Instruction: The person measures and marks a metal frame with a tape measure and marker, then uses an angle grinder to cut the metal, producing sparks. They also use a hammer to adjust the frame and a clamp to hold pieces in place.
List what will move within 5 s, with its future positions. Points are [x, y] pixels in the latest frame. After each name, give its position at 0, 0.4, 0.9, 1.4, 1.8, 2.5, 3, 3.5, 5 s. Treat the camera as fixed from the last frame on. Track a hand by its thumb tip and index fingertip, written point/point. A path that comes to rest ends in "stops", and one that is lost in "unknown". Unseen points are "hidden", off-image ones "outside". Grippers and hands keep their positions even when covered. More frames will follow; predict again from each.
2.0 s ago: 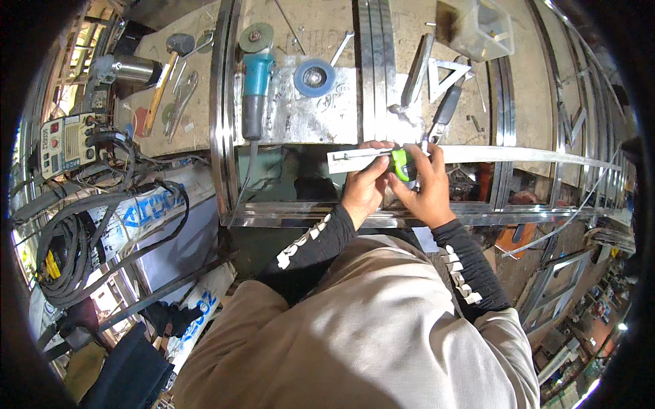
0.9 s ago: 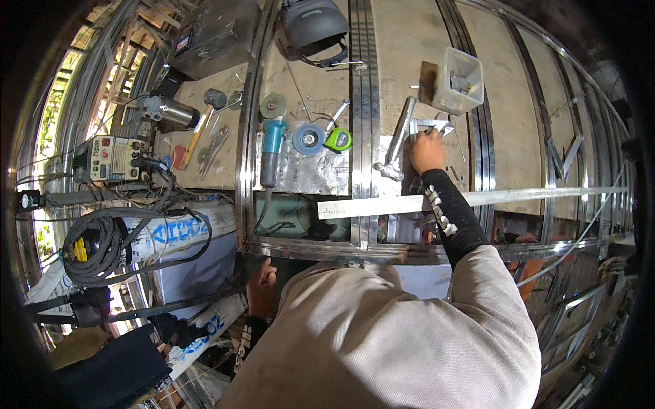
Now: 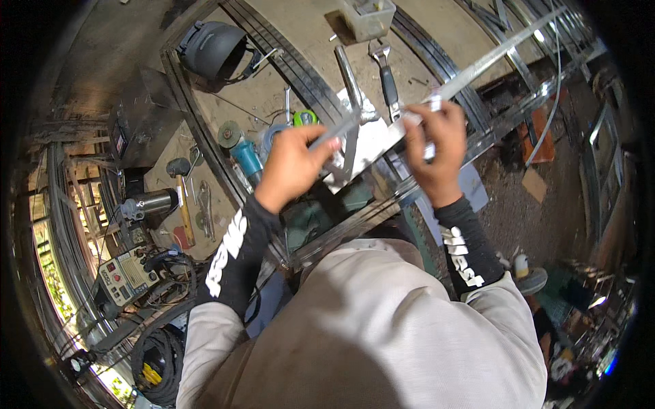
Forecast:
metal triangle square: [346, 138] [355, 155] [359, 166] [357, 170] [358, 169] [358, 165] [358, 166] [357, 173] [279, 123]
marker pen: [431, 138] [409, 202] [416, 220] [418, 219] [409, 216] [358, 203] [358, 196] [379, 231] [379, 153]
left hand: [334, 144]/[334, 142] [344, 138]/[345, 145] [353, 149]/[351, 155] [351, 155]/[350, 161] [352, 155]/[351, 160] [353, 156]/[353, 161] [353, 155]/[355, 159] [353, 157]/[354, 160] [351, 198]/[346, 188]
right hand: [404, 129]/[410, 116] [397, 190]/[396, 188] [407, 205]/[401, 203] [412, 206]/[402, 198] [395, 209]/[400, 206] [350, 204]/[354, 195] [349, 196]/[353, 187] [371, 229]/[376, 223] [372, 174]/[354, 155]

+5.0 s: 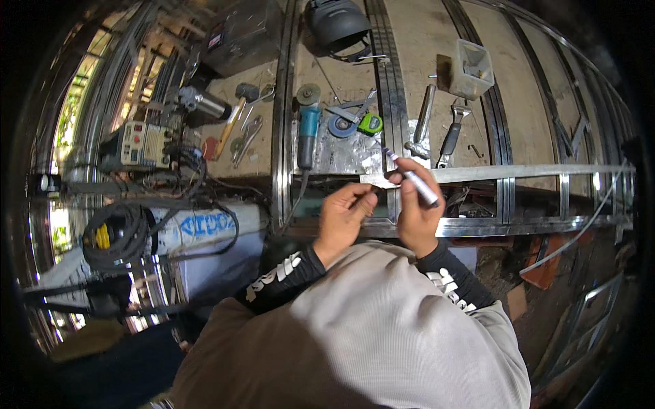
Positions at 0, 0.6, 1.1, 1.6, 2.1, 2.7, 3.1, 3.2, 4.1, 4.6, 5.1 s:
marker pen: [413, 179] [409, 165] [383, 178] [368, 130] [357, 96] stops
teal angle grinder: [308, 130] [308, 130] [308, 130] [308, 130] [308, 130] [308, 130] [308, 130] [308, 130] [313, 122] [322, 167] [311, 130]
left hand: [373, 196]/[374, 188] [374, 200]/[373, 188] [372, 210]/[376, 211] [232, 61]/[224, 72] [235, 37]/[222, 41] [228, 41]/[215, 47] [228, 41]/[212, 48] [228, 40]/[213, 47] [329, 143]/[309, 123] [329, 196]/[321, 157] [323, 147]/[304, 127]
right hand: [403, 182]/[398, 162] [410, 176]/[397, 175] [373, 183]/[370, 195] [366, 108]/[379, 116] [424, 184]/[423, 188] [403, 203]/[403, 203] [381, 212]/[382, 213] [374, 213]/[377, 214] [323, 223]/[331, 220] [323, 218]/[325, 203] [390, 264]/[390, 262]

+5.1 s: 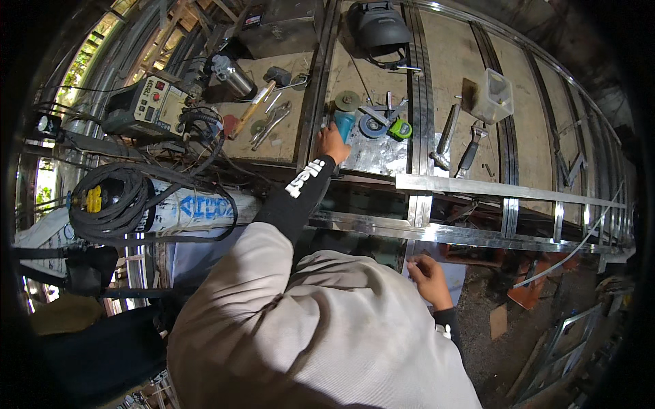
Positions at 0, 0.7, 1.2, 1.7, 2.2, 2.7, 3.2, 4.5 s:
locking pliers: [270, 125] [273, 124] [287, 146] [350, 197] [357, 185] [362, 179] stops
long flat metal strip: [512, 191] [512, 191] [512, 191] [512, 191] [512, 191] [453, 183] [453, 183] [462, 186]
left hand: [347, 145]/[331, 122] [270, 143]/[260, 133] [270, 170]/[282, 162] [317, 221]/[334, 202] [312, 197]/[334, 183] [318, 187]/[341, 176] stops
right hand: [408, 264]/[407, 263] [357, 242]/[362, 239] [297, 186]/[298, 172] [332, 188]/[325, 188] [336, 171]/[328, 180] [343, 165]/[344, 178] [344, 164]/[338, 176] [345, 162]/[347, 178]

